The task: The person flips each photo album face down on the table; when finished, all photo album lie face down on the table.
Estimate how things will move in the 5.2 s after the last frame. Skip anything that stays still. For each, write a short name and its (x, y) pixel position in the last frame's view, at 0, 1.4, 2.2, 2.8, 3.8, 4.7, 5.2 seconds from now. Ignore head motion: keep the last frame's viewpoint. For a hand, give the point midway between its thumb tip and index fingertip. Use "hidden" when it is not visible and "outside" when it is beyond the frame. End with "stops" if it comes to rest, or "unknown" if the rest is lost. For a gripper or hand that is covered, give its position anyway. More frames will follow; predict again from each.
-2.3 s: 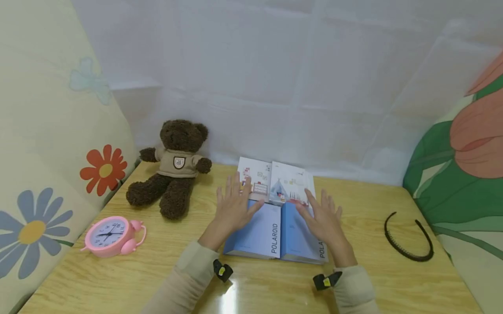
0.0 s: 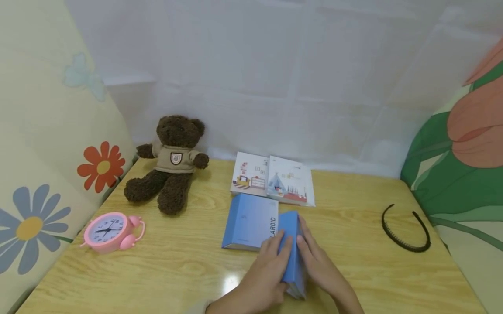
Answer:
blue Polaroid photo album: (293, 253) (312, 259) (312, 269) stops
blue Polaroid photo album: (252, 222) (252, 222) (252, 222) (255, 223) (251, 247) (233, 249) (243, 245)
left hand: (272, 258) (283, 270) (255, 248) (226, 229) (218, 253) (207, 253) (224, 250)
right hand: (283, 222) (306, 231) (287, 221) (246, 205) (243, 230) (229, 230) (233, 213)

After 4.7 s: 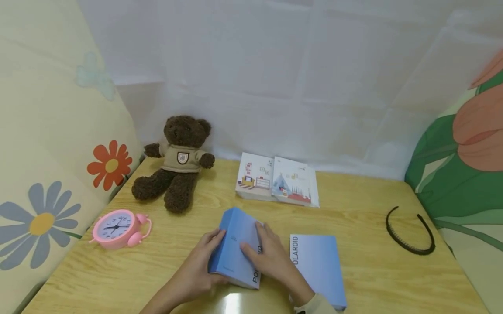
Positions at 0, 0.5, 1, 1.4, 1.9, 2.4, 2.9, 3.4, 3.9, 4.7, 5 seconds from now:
blue Polaroid photo album: (238, 248) (249, 244) (252, 243) (251, 244) (255, 245) (249, 255) (246, 260) (250, 263) stops
white tent-print album with blue spine: (295, 181) (295, 181) (295, 181) (295, 181) (295, 181) (295, 181) (295, 181) (295, 181) (294, 182) (300, 201) (300, 203)
left hand: (213, 252) (230, 249) (234, 250) (240, 256) (231, 254) (228, 265) (231, 257) (263, 189) (264, 187) (266, 205) (266, 207)
right hand: (234, 229) (239, 212) (245, 210) (246, 211) (250, 215) (252, 235) (261, 232) (290, 171) (283, 170) (289, 188) (290, 190)

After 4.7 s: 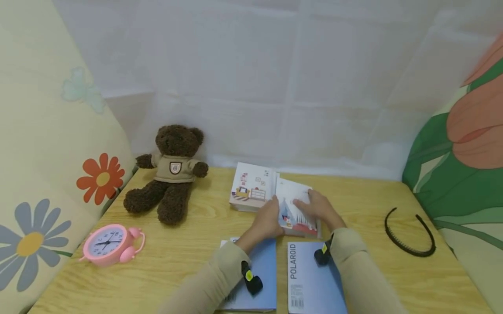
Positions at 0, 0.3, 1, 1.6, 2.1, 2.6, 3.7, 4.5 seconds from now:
white tent-print album with blue spine: (297, 207) (297, 208) (290, 207) (295, 201) (300, 201) (298, 201) (308, 209) (306, 212)
left hand: (263, 212) (262, 214) (259, 206) (280, 206) (281, 206) (282, 217) (283, 219) (262, 204)
right hand: (286, 193) (286, 195) (278, 189) (285, 175) (288, 170) (287, 170) (304, 192) (302, 193)

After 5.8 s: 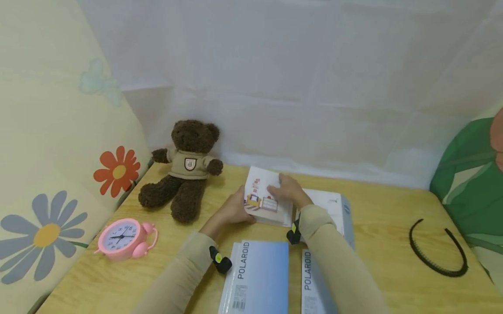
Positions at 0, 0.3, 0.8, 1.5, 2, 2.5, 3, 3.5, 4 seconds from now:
white illustrated album with pink spine: (266, 195) (265, 205) (264, 207) (253, 201) (265, 200) (271, 198) (272, 199) (275, 199) (270, 204)
left hand: (238, 203) (235, 211) (234, 214) (227, 201) (244, 199) (253, 201) (256, 209) (259, 213) (243, 213)
right hand: (259, 180) (257, 188) (256, 190) (249, 181) (259, 166) (267, 164) (265, 166) (269, 166) (272, 180)

